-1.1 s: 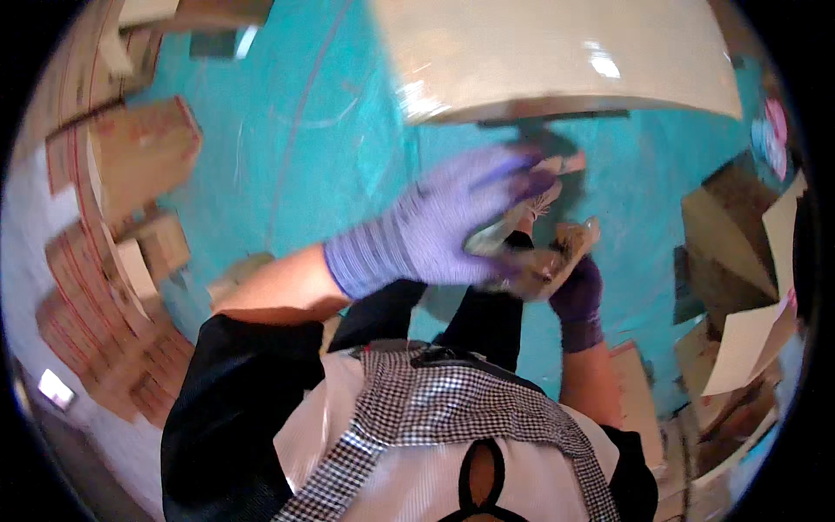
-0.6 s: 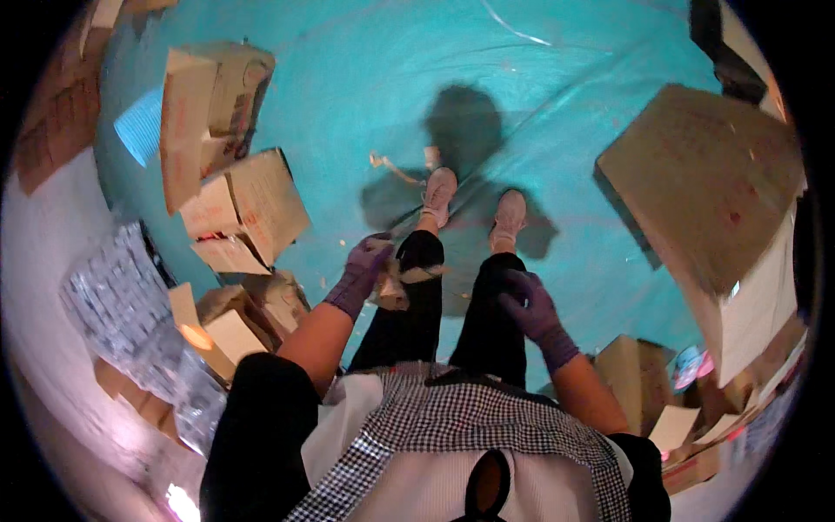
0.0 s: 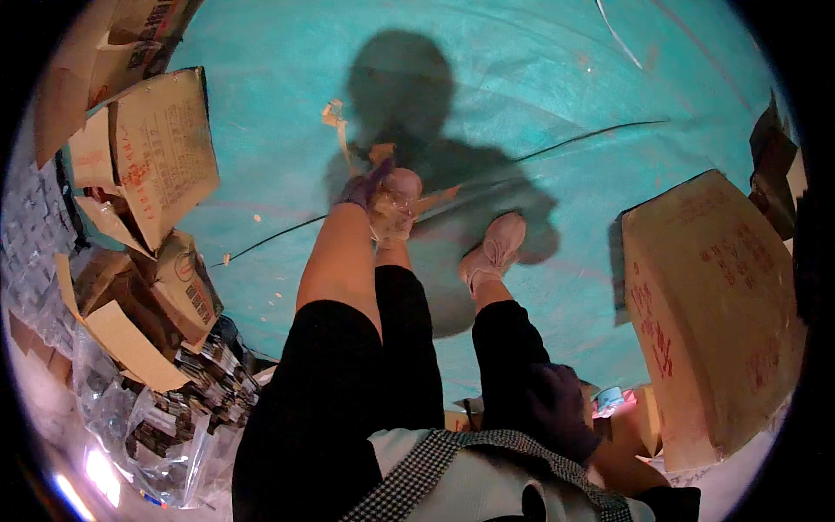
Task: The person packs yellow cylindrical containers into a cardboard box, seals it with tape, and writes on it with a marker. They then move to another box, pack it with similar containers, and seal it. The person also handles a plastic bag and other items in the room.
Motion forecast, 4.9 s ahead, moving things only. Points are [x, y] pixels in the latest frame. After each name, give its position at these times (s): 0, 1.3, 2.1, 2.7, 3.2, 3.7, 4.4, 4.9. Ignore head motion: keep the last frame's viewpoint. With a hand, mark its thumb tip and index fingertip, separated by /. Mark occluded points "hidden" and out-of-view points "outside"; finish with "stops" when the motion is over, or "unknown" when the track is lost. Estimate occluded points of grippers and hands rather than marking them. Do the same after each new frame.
crumpled wad of packing tape: [395, 209] [635, 321] [714, 394] [715, 122] [742, 72] hidden hidden hidden
large taped cardboard box: [707, 313] [707, 313] [707, 313] [700, 310] [704, 346] [716, 384] [752, 390] [752, 390]
left hand: [383, 180]/[374, 178] outside unknown
right hand: [528, 395]/[536, 366] outside/[488, 489] unknown

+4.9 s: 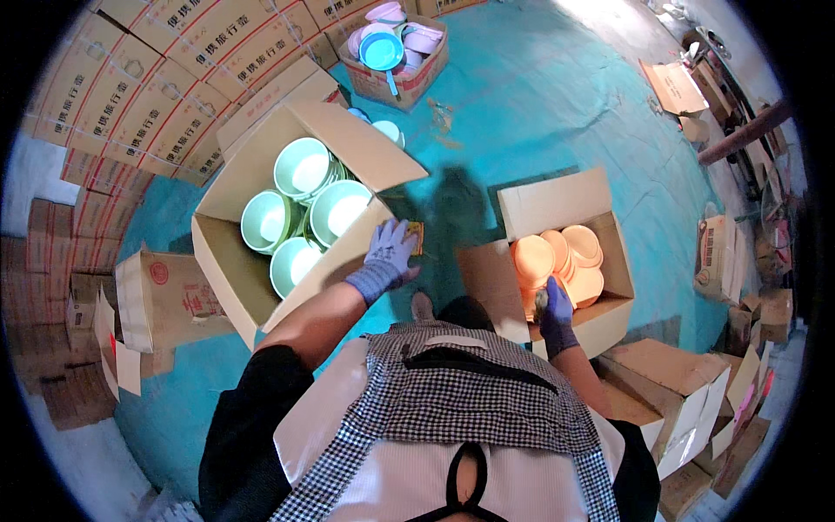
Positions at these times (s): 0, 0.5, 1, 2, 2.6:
crumpled wad of packing tape: [540, 301] [506, 173] [457, 95] hidden hidden
left hand: [416, 269]/[412, 232] [408, 194]/[403, 178] [390, 203]/[388, 212] outside outside
right hand: [546, 284]/[542, 286] [536, 143]/[517, 151] [586, 154]/[584, 166] [582, 115]/[584, 125] outside

